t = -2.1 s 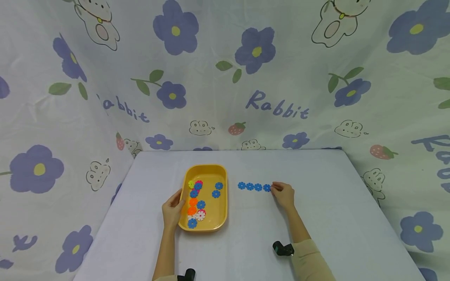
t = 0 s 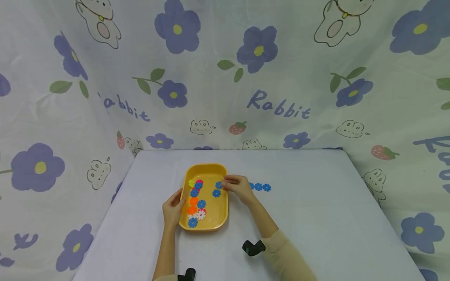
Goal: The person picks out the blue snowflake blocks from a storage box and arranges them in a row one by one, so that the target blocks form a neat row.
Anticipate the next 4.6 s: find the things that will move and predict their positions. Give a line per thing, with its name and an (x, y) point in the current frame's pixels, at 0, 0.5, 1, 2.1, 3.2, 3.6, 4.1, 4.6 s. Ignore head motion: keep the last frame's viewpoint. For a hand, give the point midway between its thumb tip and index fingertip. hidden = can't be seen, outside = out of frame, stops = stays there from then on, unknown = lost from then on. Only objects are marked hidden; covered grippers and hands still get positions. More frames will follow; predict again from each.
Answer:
right hand: (218, 182) (198, 187) (189, 200) (180, 217) (200, 188) (193, 194) (184, 198) (184, 196)

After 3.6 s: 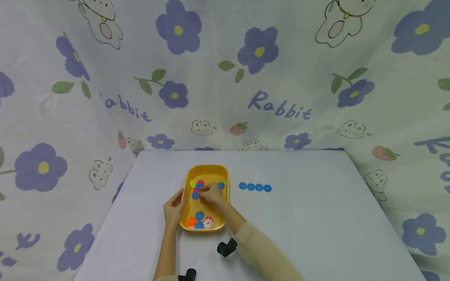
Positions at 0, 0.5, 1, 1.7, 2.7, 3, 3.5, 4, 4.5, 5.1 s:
blue snowflake block: (195, 195) (194, 194) (192, 193) (189, 199) (223, 178) (237, 176) (266, 178) (280, 184) (279, 189) (277, 190)
right hand: (194, 194) (185, 198) (185, 196) (184, 201) (222, 177) (236, 176) (266, 180) (282, 185) (281, 190) (279, 191)

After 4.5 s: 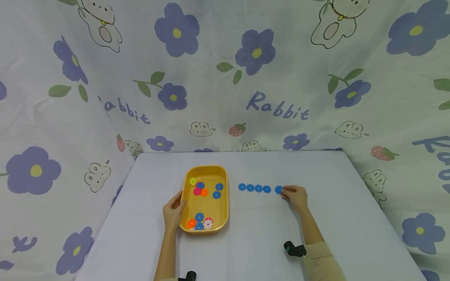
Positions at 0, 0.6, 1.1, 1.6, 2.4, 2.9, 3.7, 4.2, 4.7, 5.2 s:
blue snowflake block: (200, 185) (200, 185) (200, 185) (200, 185) (200, 185) (200, 185) (200, 185) (192, 187) (189, 189) (196, 183)
right hand: (280, 191) (278, 192) (277, 193) (278, 192) (271, 181) (230, 175) (199, 182) (188, 188) (182, 192) (193, 182)

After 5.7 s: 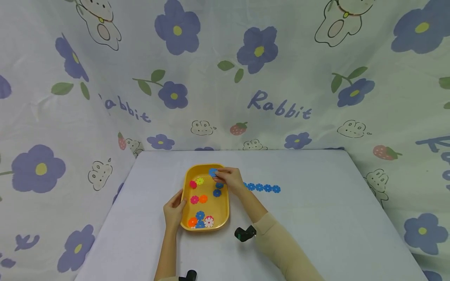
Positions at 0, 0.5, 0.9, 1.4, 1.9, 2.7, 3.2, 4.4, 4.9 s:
blue snowflake block: (213, 173) (239, 171) (264, 173) (287, 183) (286, 190) stops
right hand: (212, 172) (239, 170) (265, 173) (289, 185) (290, 190) (289, 190) (283, 183) (276, 182) (230, 181)

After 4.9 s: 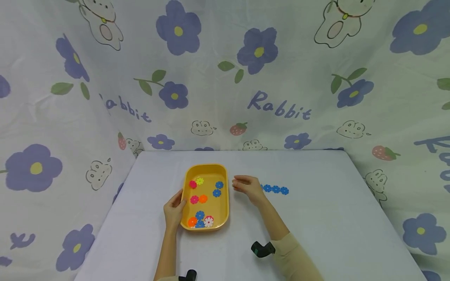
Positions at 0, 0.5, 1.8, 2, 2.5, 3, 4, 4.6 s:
blue snowflake block: (219, 185) hidden hidden (207, 188) (199, 191) (193, 194) (191, 193) (208, 180)
right hand: (230, 181) (206, 183) (200, 185) (202, 184) (199, 187) (191, 190) (185, 196) (204, 178)

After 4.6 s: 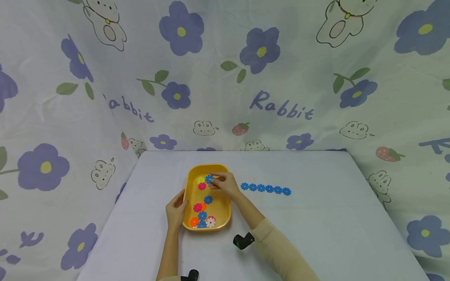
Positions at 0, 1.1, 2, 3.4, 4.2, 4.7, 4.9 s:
blue snowflake block: (210, 180) (254, 173) (284, 177) (298, 194) stops
right hand: (206, 178) (253, 172) (285, 178) (301, 195) (301, 194) (301, 194) (297, 193)

